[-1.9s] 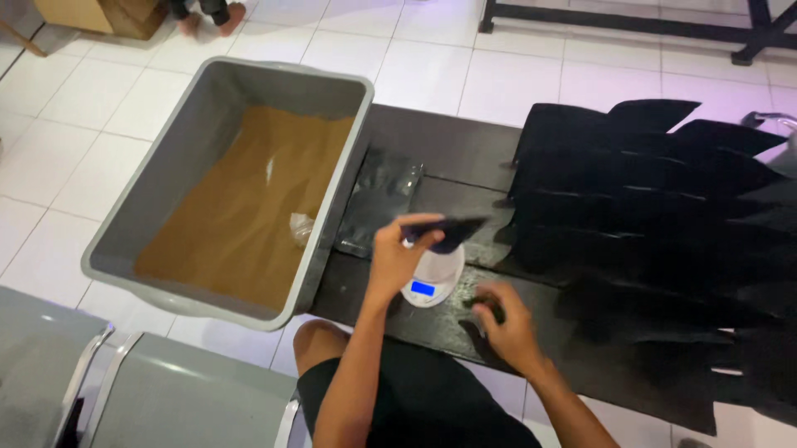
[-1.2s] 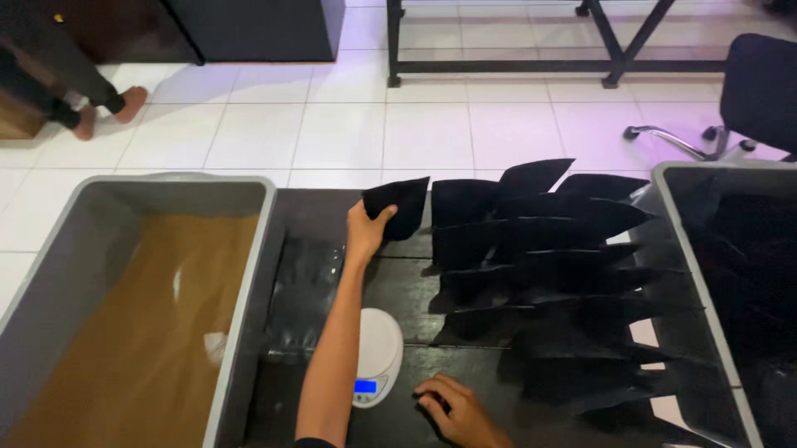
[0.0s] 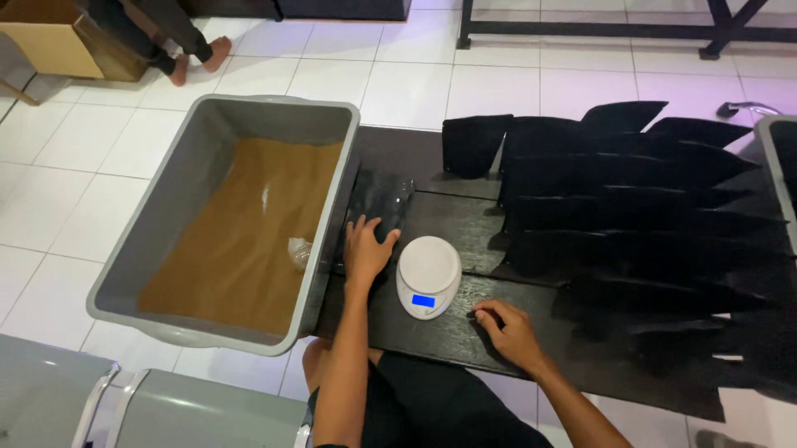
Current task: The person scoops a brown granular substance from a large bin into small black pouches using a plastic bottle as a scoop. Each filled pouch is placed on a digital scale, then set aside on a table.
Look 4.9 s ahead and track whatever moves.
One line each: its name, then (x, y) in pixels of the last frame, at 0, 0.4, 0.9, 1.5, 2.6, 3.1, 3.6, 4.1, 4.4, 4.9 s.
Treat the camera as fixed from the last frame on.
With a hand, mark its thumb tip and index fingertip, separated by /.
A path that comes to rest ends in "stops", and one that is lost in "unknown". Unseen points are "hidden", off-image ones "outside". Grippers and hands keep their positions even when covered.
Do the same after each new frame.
black stand-up pouch: (379, 214) (376, 224) (381, 293) (377, 291) (409, 308) (373, 292) (409, 299) (404, 308) (414, 309) (421, 313)
left hand: (397, 231)/(379, 219) (360, 238)/(354, 234) (356, 306)/(359, 336) (405, 363)/(394, 316) (422, 342)/(411, 353) (431, 322)/(419, 340) (375, 300)/(329, 280) (355, 293)/(336, 282) (349, 302)/(350, 305) (348, 338)/(344, 344)
right hand: (479, 313)/(473, 309) (482, 315)/(475, 311) (395, 355)/(390, 326) (400, 361)/(400, 303) (436, 312)/(432, 302) (437, 329)/(430, 329) (455, 355)/(448, 310) (457, 370)/(443, 323) (473, 327)/(474, 346) (481, 309)/(482, 322)

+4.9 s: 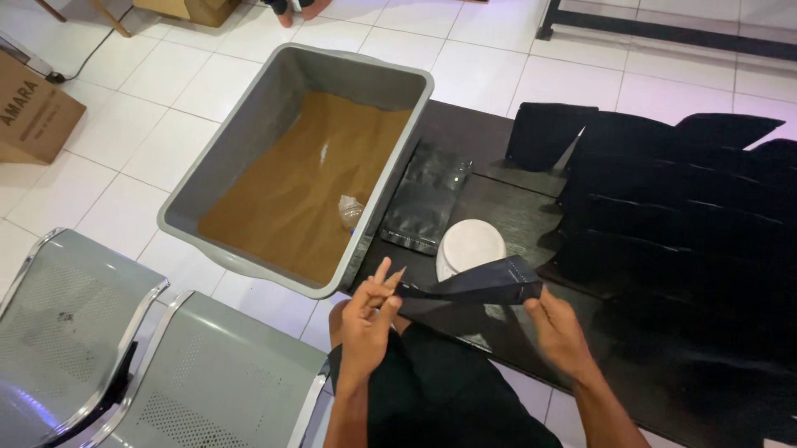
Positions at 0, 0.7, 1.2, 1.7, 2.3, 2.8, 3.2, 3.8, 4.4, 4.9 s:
black stand-up pouch: (471, 290) (480, 357) (453, 286) (359, 228) (254, 197) (251, 195) (255, 191) (247, 192) (250, 194) (269, 194)
clear plastic bottle scoop with blue cap: (350, 212) (350, 212) (350, 212) (359, 218) (366, 223) (347, 162) (379, 96) (372, 120) (359, 161) (351, 205)
left hand: (398, 296)/(393, 301) (401, 342)/(397, 348) (372, 290)/(381, 293) (379, 225)/(362, 197) (282, 193)/(202, 170) (279, 191)/(203, 171) (279, 188)/(211, 168) (273, 189)/(207, 172) (275, 189)/(208, 174) (297, 195)/(229, 163)
right hand: (528, 300)/(526, 313) (549, 360)/(540, 368) (527, 308)/(528, 327) (402, 251)/(383, 238) (357, 220)/(365, 207) (359, 172)/(348, 152) (377, 93)/(369, 86) (376, 120)/(374, 119) (357, 146)/(359, 148) (348, 228)/(344, 223)

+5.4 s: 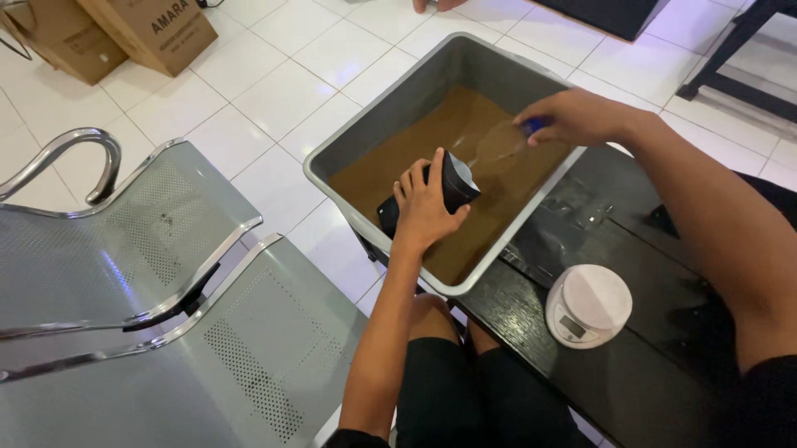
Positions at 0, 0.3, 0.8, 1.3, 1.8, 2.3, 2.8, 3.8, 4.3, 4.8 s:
black stand-up pouch: (445, 189) (446, 190) (440, 184) (436, 180) (446, 186) (442, 187) (432, 178) (441, 191) (436, 181) (437, 183)
clear plastic bottle scoop with blue cap: (504, 142) (467, 166) (502, 167) (478, 197) (497, 143) (485, 135) (478, 143) (464, 160) (480, 169) (493, 177)
left hand: (466, 211)/(440, 150) (468, 210)/(441, 150) (459, 199)/(423, 141) (458, 198)/(419, 138) (464, 209)/(436, 146) (466, 206)/(433, 148) (454, 198)/(417, 135) (460, 215)/(437, 149) (453, 201)/(424, 138) (454, 204)/(426, 141)
right hand: (527, 141)/(517, 126) (486, 177)/(466, 155) (520, 164)/(517, 154) (481, 218)/(475, 203) (518, 150)/(504, 129) (506, 138)/(487, 116) (463, 219)/(457, 211) (485, 165)/(467, 141) (483, 198)/(484, 199) (510, 196)/(493, 179)

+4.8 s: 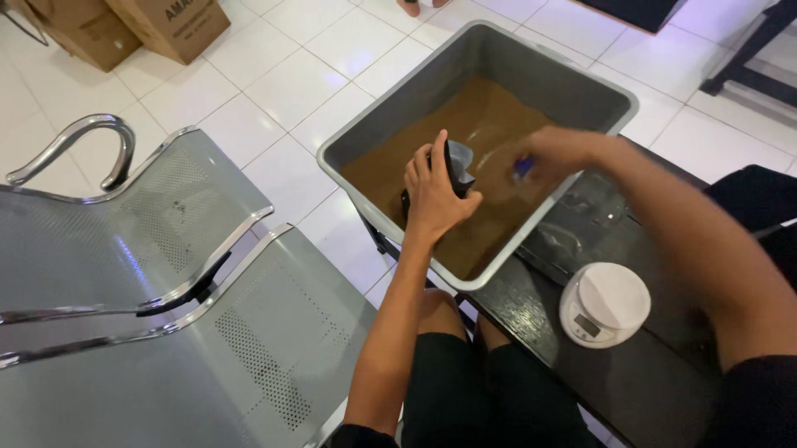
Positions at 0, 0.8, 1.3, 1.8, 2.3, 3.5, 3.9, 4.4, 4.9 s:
clear plastic bottle scoop with blue cap: (509, 171) (490, 147) (507, 154) (522, 161) (493, 144) (511, 172) (516, 133) (516, 135) (478, 227)
left hand: (469, 198)/(443, 132) (474, 209)/(455, 143) (465, 193)/(439, 130) (472, 203)/(450, 139) (474, 209)/(455, 143) (472, 200)/(450, 139) (480, 207)/(457, 148) stops
right hand: (527, 191)/(510, 173) (516, 147)/(501, 124) (494, 190)/(487, 188) (538, 178)/(524, 159) (512, 153)/(500, 134) (524, 188)/(510, 177) (538, 143)/(517, 133) (537, 137)/(526, 120) (493, 225)/(493, 216)

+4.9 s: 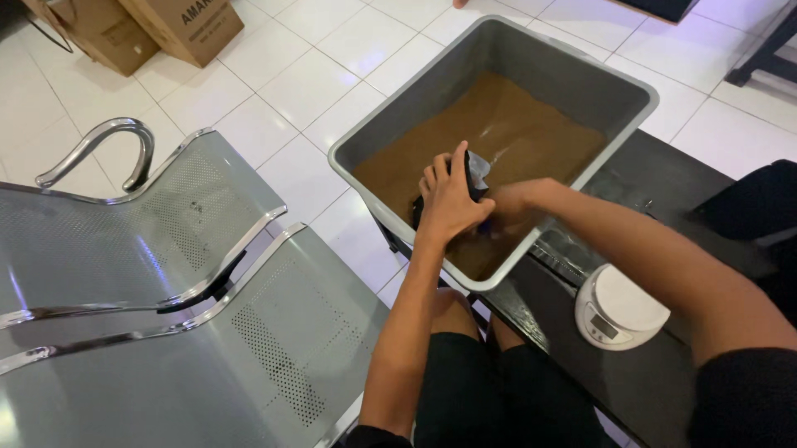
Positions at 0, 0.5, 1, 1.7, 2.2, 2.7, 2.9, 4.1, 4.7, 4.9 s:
black stand-up pouch: (468, 180) (470, 183) (470, 182) (458, 176) (556, 130) (657, 251) (650, 271) (656, 273) stops
clear plastic bottle scoop with blue cap: (489, 227) (535, 135) (512, 136) (502, 186) (496, 216) stops
left hand: (485, 207)/(464, 144) (493, 203)/(468, 146) (487, 207)/(468, 147) (472, 181)/(440, 122) (496, 188)/(495, 156) (500, 196)/(504, 182) (510, 200)/(514, 199) (636, 246)/(647, 238) (636, 248)/(655, 230) (635, 249)/(654, 232)
right hand: (505, 224)/(505, 215) (567, 133)/(546, 124) (522, 142)/(511, 121) (470, 200)/(477, 193) (606, 148)/(605, 142) (691, 285)/(695, 280) (683, 304)/(685, 306) (668, 306)/(699, 291) (676, 315)/(701, 301) (670, 312)/(685, 302)

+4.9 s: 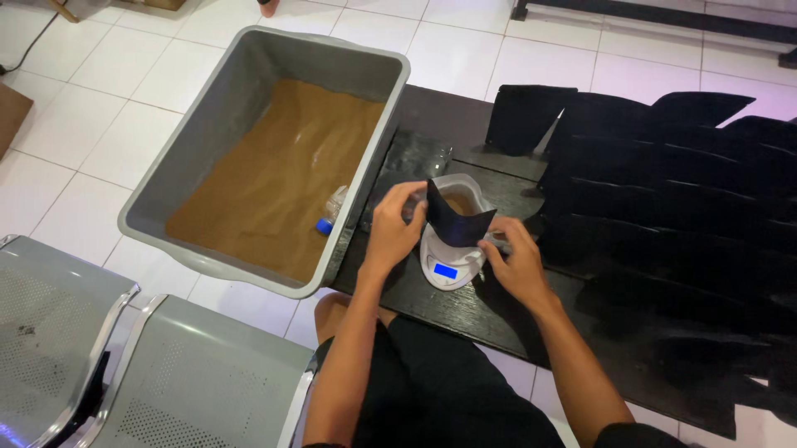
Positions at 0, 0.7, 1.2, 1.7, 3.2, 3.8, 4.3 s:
black stand-up pouch: (458, 214) (383, 200) (361, 204) (375, 213) (457, 228) (407, 221) (347, 221)
left hand: (423, 203)/(428, 183) (359, 224)/(359, 224) (358, 234)/(356, 226) (351, 234)/(348, 223) (396, 247)/(393, 230) (383, 240)/(391, 242) (358, 246)/(359, 247)
right hand: (479, 241)/(486, 228) (410, 232)/(430, 188) (385, 220)/(386, 176) (424, 220)/(421, 216) (490, 252)/(494, 234) (452, 237)/(454, 226) (368, 228)/(368, 199)

